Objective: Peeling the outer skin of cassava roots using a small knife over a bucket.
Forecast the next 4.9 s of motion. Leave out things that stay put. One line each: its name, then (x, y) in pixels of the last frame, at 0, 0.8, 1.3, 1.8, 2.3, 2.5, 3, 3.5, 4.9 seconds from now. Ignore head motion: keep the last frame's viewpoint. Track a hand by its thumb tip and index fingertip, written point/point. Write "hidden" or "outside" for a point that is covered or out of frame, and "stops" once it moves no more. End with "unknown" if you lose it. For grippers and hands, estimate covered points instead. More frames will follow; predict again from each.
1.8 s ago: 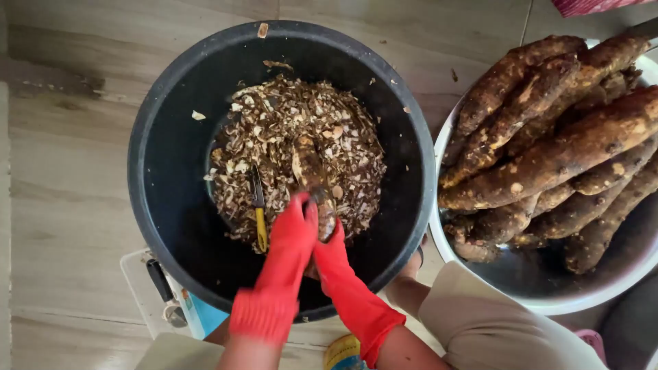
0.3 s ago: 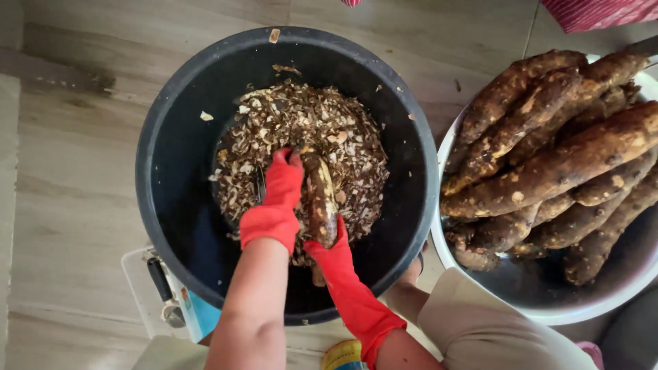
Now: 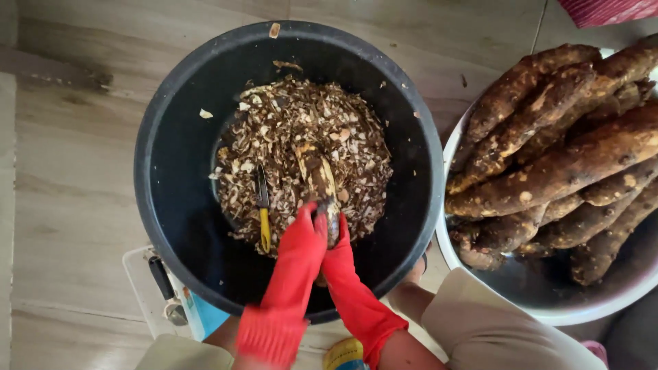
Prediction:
partly peeled cassava root: (322, 195) (321, 205) (320, 207) (324, 206) (321, 203) (313, 205) (307, 204) (321, 205) (320, 199)
black-handled peeler: (318, 211) (293, 154) (300, 149) (304, 169) (309, 182) (292, 151) (293, 147) (292, 162) (314, 270)
left hand: (321, 214)/(316, 206) (288, 152)/(286, 152) (305, 150)/(301, 147) (307, 173)/(304, 169) (311, 182)/(309, 185) (291, 145)/(288, 146) (299, 146)/(292, 149) (292, 155)/(288, 158) (320, 275)/(317, 262)
right hand: (300, 241)/(333, 214) (302, 247)/(333, 212) (300, 244)/(334, 211) (297, 247)/(334, 212) (299, 250)/(333, 217) (304, 255)/(335, 217) (298, 259)/(329, 217) (302, 241)/(333, 217) (336, 218)/(321, 227)

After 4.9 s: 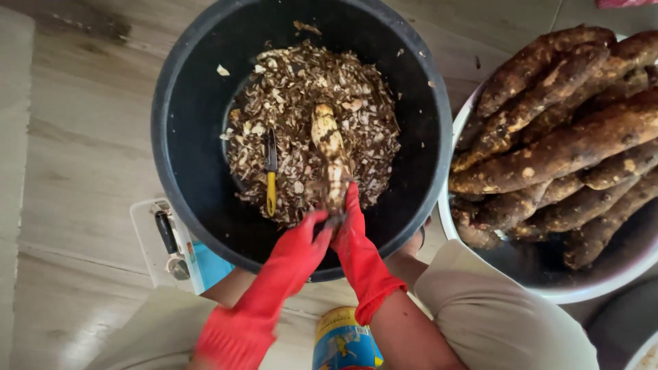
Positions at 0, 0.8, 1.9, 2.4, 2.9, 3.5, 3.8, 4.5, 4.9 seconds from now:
partly peeled cassava root: (332, 162) (329, 171) (331, 171) (327, 171) (324, 165) (320, 172) stops
black-handled peeler: (324, 224) (302, 167) (307, 209) (318, 235) (320, 214) (314, 219) (297, 165) (302, 139) (319, 238)
left hand: (330, 227)/(326, 218) (311, 165)/(305, 161) (312, 212)/(305, 210) (325, 242)/(321, 234) (323, 219)/(319, 209) (320, 219)/(315, 206) (307, 167)/(302, 163) (307, 141)/(297, 132) (325, 247)/(322, 228)
right hand: (347, 181)/(330, 191) (351, 188)/(331, 191) (346, 192)/(332, 204) (342, 194)/(327, 203) (338, 193)/(327, 204) (321, 194)/(318, 212) (332, 197)/(328, 201) (335, 193)/(318, 205) (333, 183)/(320, 201)

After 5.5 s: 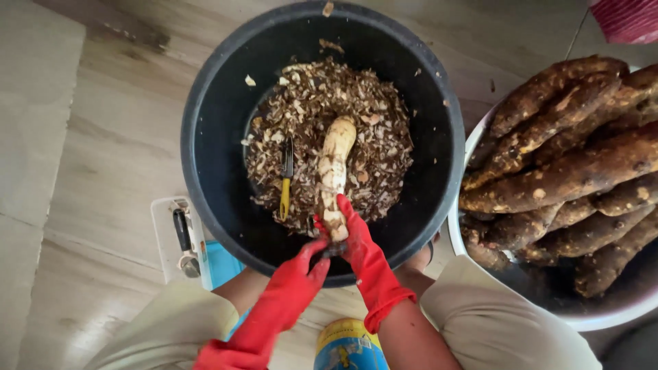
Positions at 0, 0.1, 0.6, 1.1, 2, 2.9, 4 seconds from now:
partly peeled cassava root: (333, 180) (330, 179) (333, 178) (341, 176) (347, 181) (349, 173) (356, 174)
black-handled peeler: (323, 254) (306, 223) (320, 238) (325, 201) (324, 150) (342, 234) (339, 196)
left hand: (326, 260)/(325, 243) (319, 226)/(313, 218) (322, 242)/(321, 227) (328, 206)/(325, 192) (331, 152)/(323, 146) (346, 239)/(345, 221) (346, 193)/(340, 188)
right hand: (341, 195)/(321, 210) (343, 195)/(324, 206) (347, 189)/(332, 197) (360, 203)/(335, 202) (361, 198)/(337, 201) (360, 193)/(340, 189) (378, 184)/(353, 188)

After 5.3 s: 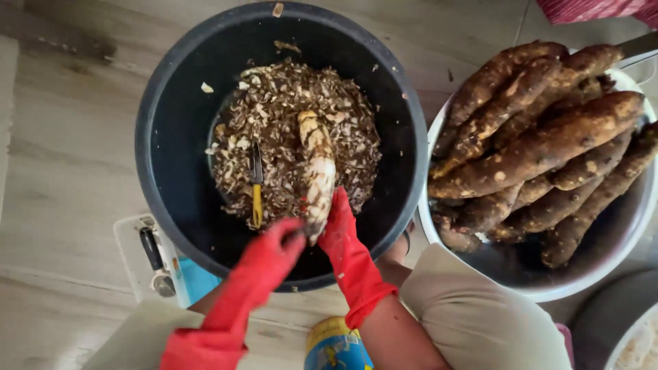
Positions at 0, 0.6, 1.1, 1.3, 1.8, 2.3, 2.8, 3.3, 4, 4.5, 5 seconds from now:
black-handled peeler: (298, 233) (290, 219) (288, 218) (298, 150) (296, 164) (297, 171) (310, 195) (305, 189) (306, 172) (317, 204) (306, 129)
left hand: (303, 238)/(300, 225) (301, 225)/(297, 211) (298, 221)/(292, 211) (307, 152)/(302, 147) (300, 168)/(294, 164) (309, 174)/(302, 171) (317, 195)/(310, 192) (312, 191)/(306, 187) (320, 181)/(318, 181) (322, 207)/(318, 200) (312, 133)/(308, 131)
right hand: (338, 182)/(317, 185) (336, 186)/(318, 180) (332, 190)/(319, 185) (330, 189)/(319, 185) (322, 190)/(318, 186) (324, 203)/(326, 198) (313, 203)/(332, 200) (303, 208)/(331, 198) (306, 219)/(337, 196) (312, 218)/(337, 198) (317, 187)/(301, 202)

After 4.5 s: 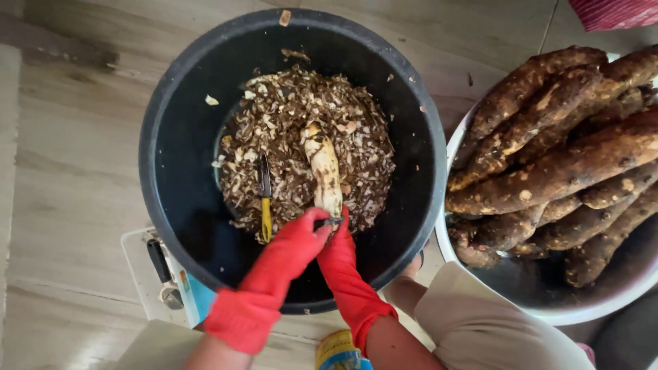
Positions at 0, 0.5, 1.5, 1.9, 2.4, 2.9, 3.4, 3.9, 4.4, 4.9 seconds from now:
partly peeled cassava root: (325, 180) (327, 187) (325, 189) (317, 188) (316, 183) (312, 190) (310, 195) (306, 201) (310, 193) (314, 187)
black-handled peeler: (325, 223) (312, 146) (310, 139) (291, 189) (304, 207) (295, 173) (300, 146) (292, 157) (294, 233) (302, 205)
left hand: (330, 227)/(326, 218) (319, 151)/(314, 147) (322, 143)/(317, 136) (305, 191)/(299, 188) (304, 214)/(305, 200) (308, 177)/(305, 167) (312, 153)/(309, 143) (294, 162)/(291, 155) (305, 239)/(305, 227) (305, 207)/(302, 196)
right hand: (320, 232)/(346, 210) (325, 203)/(308, 218) (310, 231)/(332, 214) (302, 238)/(324, 209) (298, 239)/(329, 206) (295, 244)/(323, 205) (295, 242)/(319, 212) (303, 237)/(310, 225) (328, 222)/(315, 230) (323, 214)/(328, 216)

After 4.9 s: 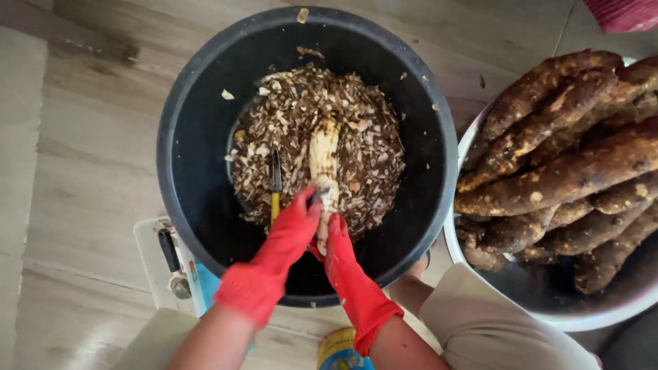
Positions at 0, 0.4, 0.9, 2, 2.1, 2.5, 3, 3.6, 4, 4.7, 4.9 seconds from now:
partly peeled cassava root: (325, 183) (327, 186) (327, 181) (333, 180) (335, 181) (333, 179) (333, 179) (319, 202) (369, 260) (618, 116) (647, 143)
black-handled peeler: (315, 197) (321, 140) (312, 138) (305, 158) (311, 155) (311, 192) (317, 237) (299, 222) (258, 187) (329, 275) (317, 276)
left hand: (317, 200)/(314, 190) (325, 144)/(320, 131) (323, 145)/(318, 133) (325, 188)/(319, 178) (320, 155)/(313, 149) (317, 199)/(317, 203) (323, 246)/(320, 239) (290, 174)/(322, 164) (311, 220)/(292, 165) (343, 312)/(320, 269) (333, 311)/(313, 245)
right hand: (333, 209)/(338, 212) (317, 207)/(316, 216) (312, 215)/(319, 222) (349, 208)/(341, 214) (350, 209)/(341, 218) (354, 211)/(345, 219) (346, 205)/(343, 217) (315, 279)/(324, 230) (304, 275)/(349, 174) outside/(575, 34) outside/(628, 46)

